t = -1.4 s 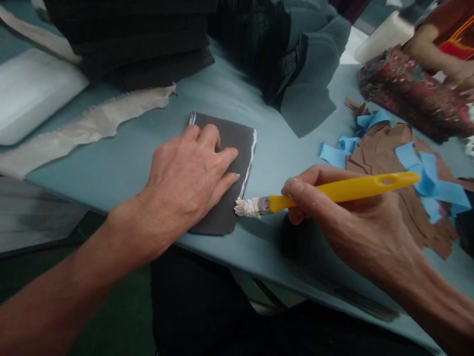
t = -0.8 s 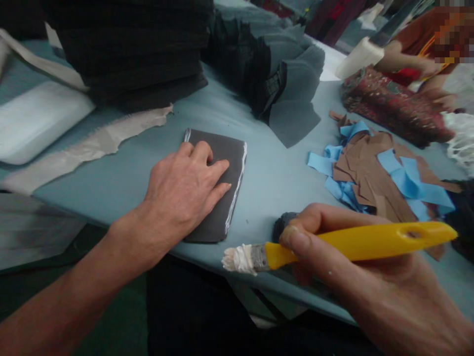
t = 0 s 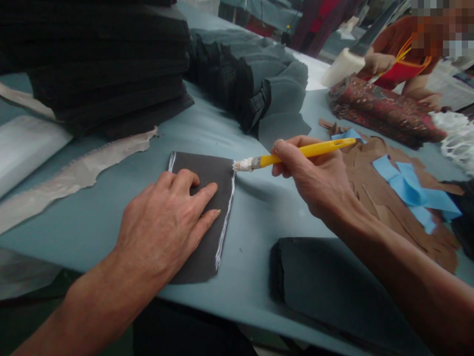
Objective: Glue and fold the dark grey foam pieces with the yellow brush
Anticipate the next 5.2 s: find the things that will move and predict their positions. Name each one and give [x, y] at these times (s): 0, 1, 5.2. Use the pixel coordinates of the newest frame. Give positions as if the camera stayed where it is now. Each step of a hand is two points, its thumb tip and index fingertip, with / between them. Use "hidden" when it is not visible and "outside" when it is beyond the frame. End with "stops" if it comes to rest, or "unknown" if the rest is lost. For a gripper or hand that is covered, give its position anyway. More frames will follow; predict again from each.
yellow glue brush: [295, 154] [297, 212] hidden
dark grey foam piece: [196, 216] [200, 212] [205, 194]
left hand: [208, 206]/[211, 190] [211, 207]/[212, 189] [191, 219]/[184, 217]
right hand: [269, 143]/[273, 159] [257, 200]/[270, 220] unknown

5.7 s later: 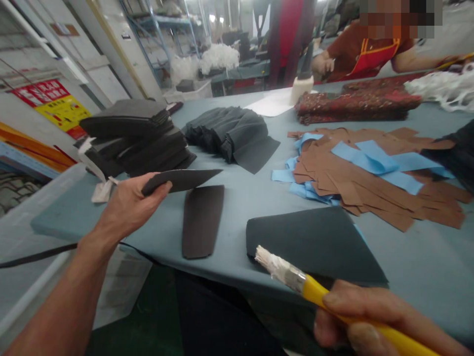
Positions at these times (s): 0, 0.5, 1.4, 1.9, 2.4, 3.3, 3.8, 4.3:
yellow glue brush: hidden outside outside [469, 238] [426, 226] [418, 221] [415, 224] [419, 229]
dark grey foam piece: [183, 180] [214, 182] [367, 214] [333, 227] [325, 235] [324, 236] [325, 236] [327, 239]
left hand: [174, 185]/[173, 187] [187, 184]/[187, 176] [284, 209]/[281, 195] [270, 226]/[251, 199] [261, 232]/[262, 230] [261, 239]/[264, 243] stops

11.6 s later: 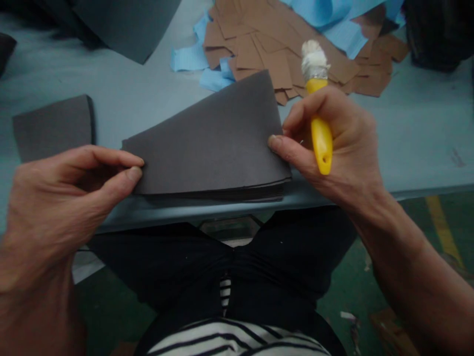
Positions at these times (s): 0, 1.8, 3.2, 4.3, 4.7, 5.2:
yellow glue brush: [318, 109] [307, 125] [274, 136] [278, 127] [287, 120] [283, 118]
dark grey foam piece: [215, 143] [211, 153] [198, 159] [200, 158] [201, 157] [202, 155]
left hand: [138, 171]/[136, 161] [145, 177]/[150, 171] [136, 177]/[144, 175] [126, 174]/[144, 176] [144, 167]/[142, 170] [150, 161]/[134, 164]
right hand: [268, 143]/[286, 135] [257, 153]/[291, 141] [274, 143]/[246, 151] [241, 152]/[246, 136] [234, 155]/[254, 143] [234, 155]/[258, 146]

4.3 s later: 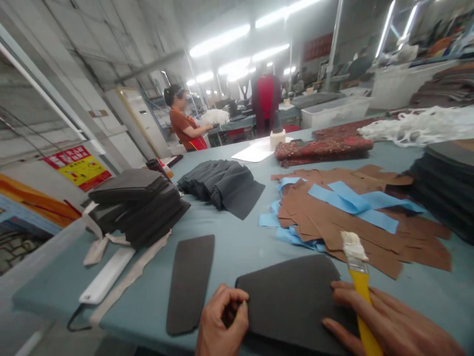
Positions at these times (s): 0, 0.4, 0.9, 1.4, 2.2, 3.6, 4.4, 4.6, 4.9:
yellow glue brush: [363, 302] [368, 294] [362, 288] [364, 282] [355, 282] [307, 277] [310, 274] [319, 271] [319, 269]
dark grey foam piece: [293, 300] [292, 298] [292, 295] [314, 295] [292, 298] stops
left hand: [242, 299]/[248, 303] [258, 300]/[249, 298] [260, 295]/[245, 291] [305, 311]/[300, 282] [311, 315]/[308, 278] [287, 300]/[283, 267] [283, 299]/[283, 268] [282, 299]/[283, 270] [280, 300]/[273, 264]
right hand: [338, 316]/[334, 296] [328, 312]/[341, 302] [327, 311]/[346, 305] [328, 313]/[345, 302] [322, 297]/[312, 288] [296, 291]/[284, 281] [297, 288]/[290, 276] [303, 284]/[297, 268] [305, 282]/[298, 266]

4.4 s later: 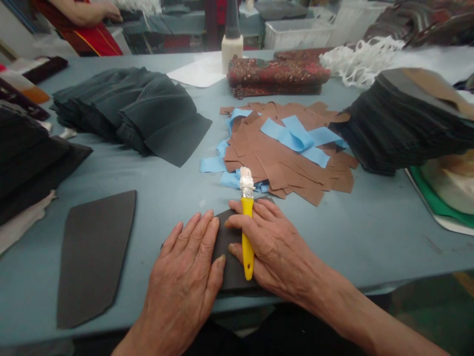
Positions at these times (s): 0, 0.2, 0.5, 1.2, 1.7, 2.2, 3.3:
yellow glue brush: [247, 222] [258, 217] [257, 216] [258, 213] [341, 193] [319, 256] [324, 253]
left hand: [216, 255]/[219, 222] [216, 254]/[220, 223] [214, 254]/[208, 220] [234, 250]/[236, 213] [243, 246]/[233, 212] [235, 274]/[238, 209] [231, 287]/[237, 212]
right hand: [233, 240]/[226, 229] [240, 233]/[235, 219] [242, 231]/[236, 217] [253, 233]/[236, 214] [303, 209]/[304, 196] [283, 294]/[301, 265] [283, 276]/[302, 264]

